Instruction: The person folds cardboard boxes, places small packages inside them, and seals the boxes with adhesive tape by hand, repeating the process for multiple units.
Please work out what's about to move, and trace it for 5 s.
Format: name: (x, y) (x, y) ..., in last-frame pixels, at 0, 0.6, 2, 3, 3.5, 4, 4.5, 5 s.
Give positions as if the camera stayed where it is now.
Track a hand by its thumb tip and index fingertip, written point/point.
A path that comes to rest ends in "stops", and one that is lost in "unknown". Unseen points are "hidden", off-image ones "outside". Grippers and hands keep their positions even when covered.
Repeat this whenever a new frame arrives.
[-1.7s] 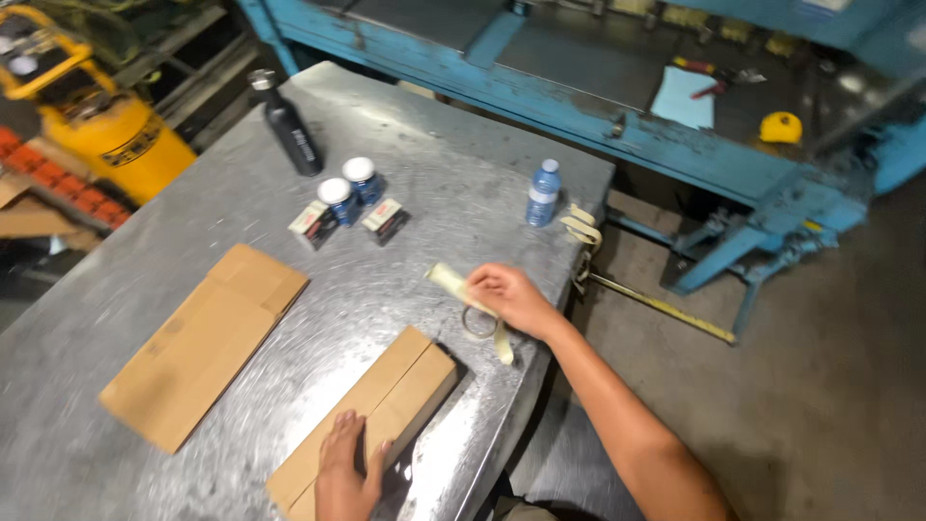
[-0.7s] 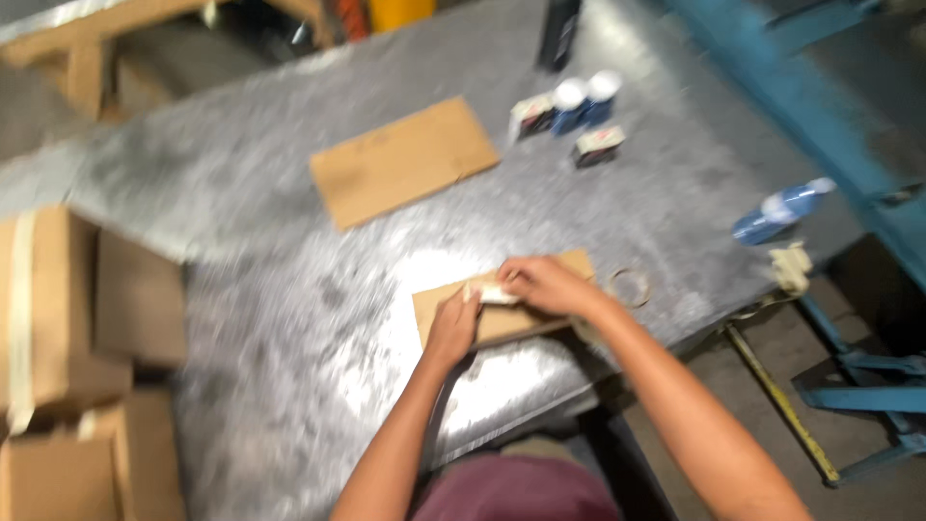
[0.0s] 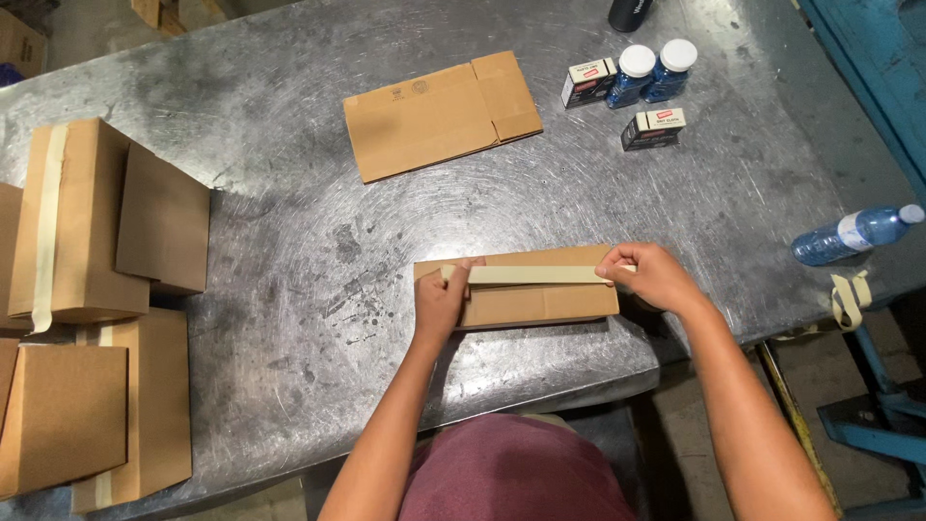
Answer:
long narrow cardboard box: (518, 288) (512, 288) (506, 289) (504, 292) (494, 269) (483, 262) (488, 240) (489, 238)
strip of masking tape: (532, 274) (521, 283) (496, 284) (492, 301) (492, 301) hidden hidden hidden
left hand: (470, 262)/(466, 300) (458, 287)/(452, 294) (417, 283)/(402, 292) (415, 281)/(418, 270) (351, 264)/(403, 270) (414, 310)/(379, 251) (396, 250)/(396, 266) (403, 258)/(389, 241)
right hand: (604, 273)/(601, 272) (587, 278)/(592, 277) (518, 287)/(511, 273) (601, 269)/(605, 285) (596, 278)/(595, 258) (641, 265)/(590, 263) (618, 228)/(573, 238) (595, 205)/(601, 210)

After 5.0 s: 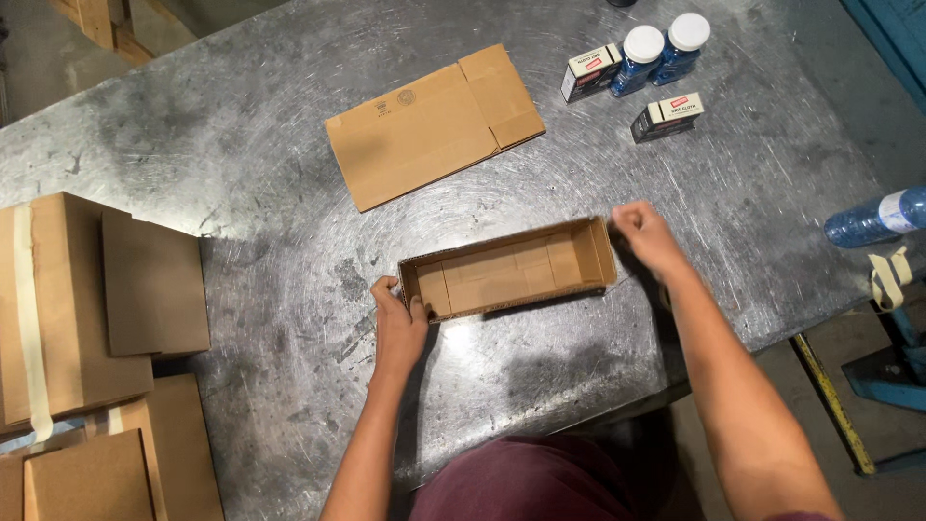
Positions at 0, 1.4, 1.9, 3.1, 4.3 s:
small black and white carton: (667, 117) (664, 139) (640, 128) (474, 278) (481, 271)
blue pill bottle with white cap: (637, 59) (637, 59) (637, 59) (637, 59) (640, 81)
left hand: (416, 303)/(398, 286) (425, 303)/(413, 240) (430, 293)/(416, 232) stops
right hand: (613, 213)/(619, 216) (634, 157)/(698, 128) (624, 142)/(665, 122) (494, 297)/(473, 267) (644, 90)/(650, 57)

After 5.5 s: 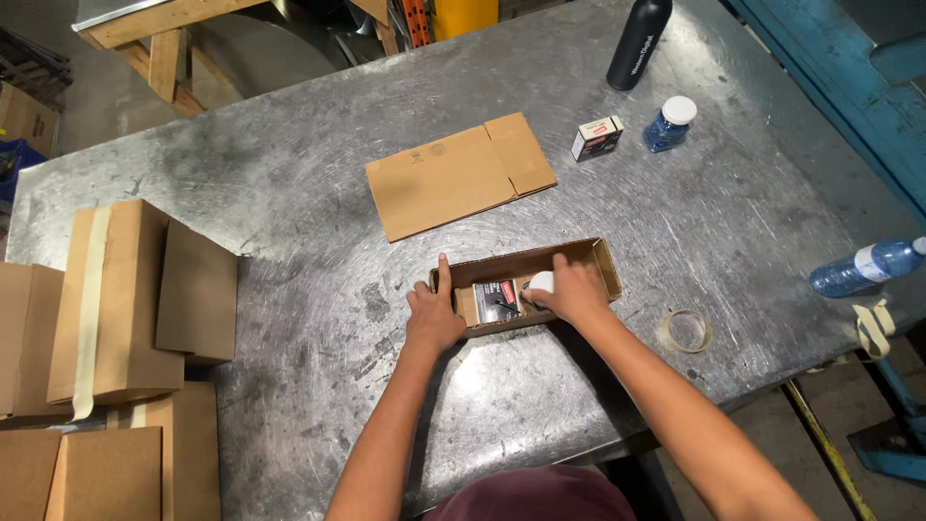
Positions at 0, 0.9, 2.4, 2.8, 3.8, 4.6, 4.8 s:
long narrow cardboard box: (527, 287) (522, 300) (521, 297) (514, 297) (508, 300) (515, 295) (519, 295)
strip of masking tape: (870, 330) (870, 330) (870, 330) (870, 330) (888, 341) (796, 429) (719, 402)
strip of masking tape: hidden hidden (886, 329) (886, 329) outside (841, 416) (758, 390)
left hand: (457, 316)/(442, 257) (493, 305)/(460, 284) (482, 331)/(497, 296) (482, 329)/(494, 294) (481, 327)/(487, 296) (498, 331)/(495, 294) (533, 347)/(495, 294)
right hand: (531, 291)/(559, 264) (565, 306)/(594, 287) (811, 392)/(823, 399) (899, 355)/(914, 363) (903, 359)/(900, 369) (859, 410)/(849, 414) (773, 381)/(770, 382)

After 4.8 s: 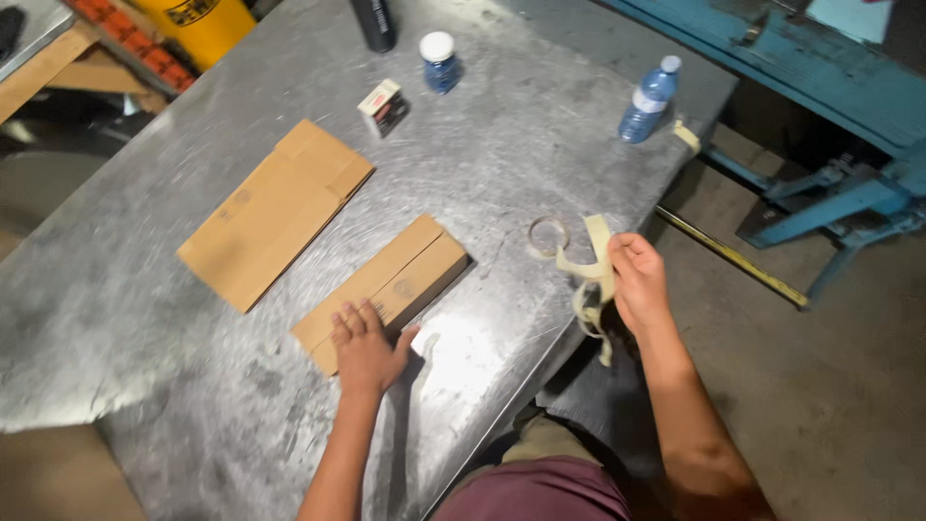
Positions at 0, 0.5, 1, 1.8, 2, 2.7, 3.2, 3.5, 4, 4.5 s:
long narrow cardboard box: (383, 292) (358, 299) (364, 294) (375, 289) (375, 291) (365, 299) (367, 297) (367, 295) (370, 292) (371, 289)
strip of masking tape: (587, 282) (398, 323) (391, 321) (382, 327) (387, 340) (375, 320) (393, 331) (392, 332) (387, 325) (386, 321)
strip of masking tape: (602, 258) (398, 293) (383, 290) (381, 311) (376, 319) (484, 303) (518, 288) (572, 227) (593, 231) (600, 221)
left hand: (421, 331)/(364, 303) (389, 324)/(383, 327) (375, 329)/(385, 324) (371, 328)/(378, 324) (374, 322)/(382, 318) (346, 329)/(362, 331) (377, 341)/(379, 338) (381, 344)/(380, 337) (381, 333)/(380, 340) (379, 333)/(380, 349)
right hand: (611, 243)/(610, 244) (408, 296)/(411, 282) (394, 303)/(397, 290) (397, 318)/(393, 320) (401, 323)/(402, 330) (497, 289)/(492, 296) (523, 273)/(522, 251) (584, 215)/(597, 189) (607, 217)/(614, 195) (602, 231)/(619, 216)

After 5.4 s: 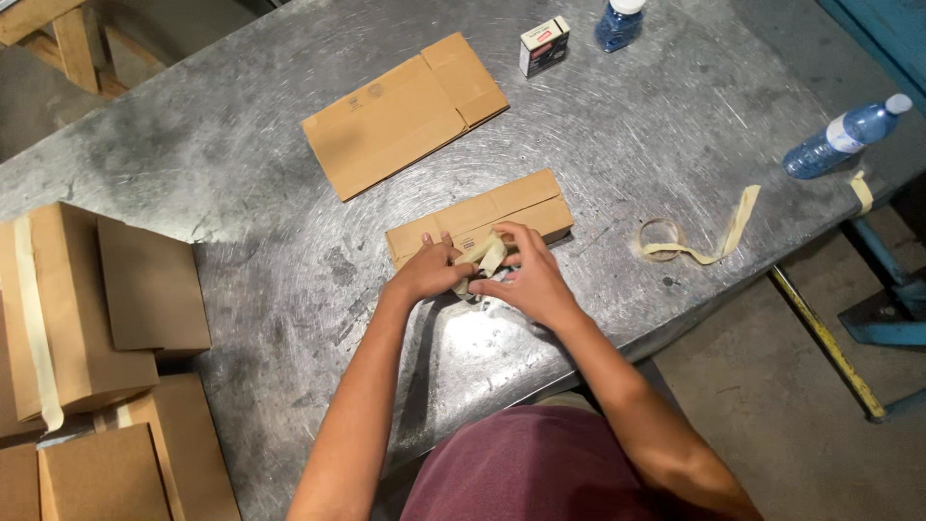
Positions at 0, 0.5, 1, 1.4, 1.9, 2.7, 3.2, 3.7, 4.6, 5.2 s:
long narrow cardboard box: (480, 224) (481, 225) (482, 226) (483, 230) (489, 232) (489, 231) (486, 231) (490, 229) (487, 235) (261, 258)
strip of masking tape: (485, 259) (493, 235) (493, 223) (466, 225) (462, 229) (461, 231) (462, 231) outside stops
left hand: (479, 272)/(468, 280) (469, 279)/(464, 279) (443, 254)/(448, 277) (429, 240)/(423, 268) (418, 247)/(417, 262) (413, 253)/(409, 271) (396, 254)/(405, 281) (402, 258)/(409, 270) (346, 285)/(375, 282) (162, 447)/(81, 444)
right hand: (470, 288)/(497, 226) (544, 207)/(542, 198) (576, 190)/(582, 174) (549, 196)/(553, 196) (548, 200)/(557, 202) (545, 201)/(557, 199) (557, 200)/(568, 204) (408, 296)/(410, 257) (551, 217)/(556, 206) (295, 175)/(296, 204)

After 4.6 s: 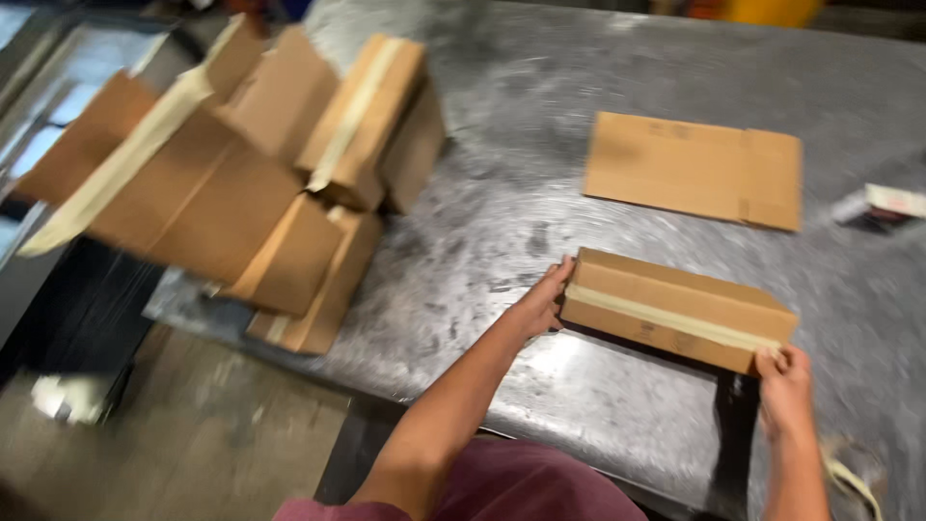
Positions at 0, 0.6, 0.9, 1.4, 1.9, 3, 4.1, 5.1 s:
long narrow cardboard box: (676, 311) (503, 181) (425, 96) (379, 80) (365, 82) (305, 81) stops
flattened cardboard box: (692, 169) (692, 169) (692, 169) (692, 169) (692, 169) (692, 169) (687, 196) (658, 330)
left hand: (567, 254)/(576, 269) (398, 254)/(352, 207) (323, 173)/(273, 131) (344, 147)/(295, 136) (338, 143)/(285, 132) (461, 197)/(449, 183) (612, 186)/(592, 180) (586, 310)/(570, 310)
right hand: (764, 348)/(775, 344) (622, 147)/(596, 168) (484, 14)/(497, 13) outside outside (716, 258)/(715, 260) (794, 238)/(793, 241) (774, 440)/(773, 404)

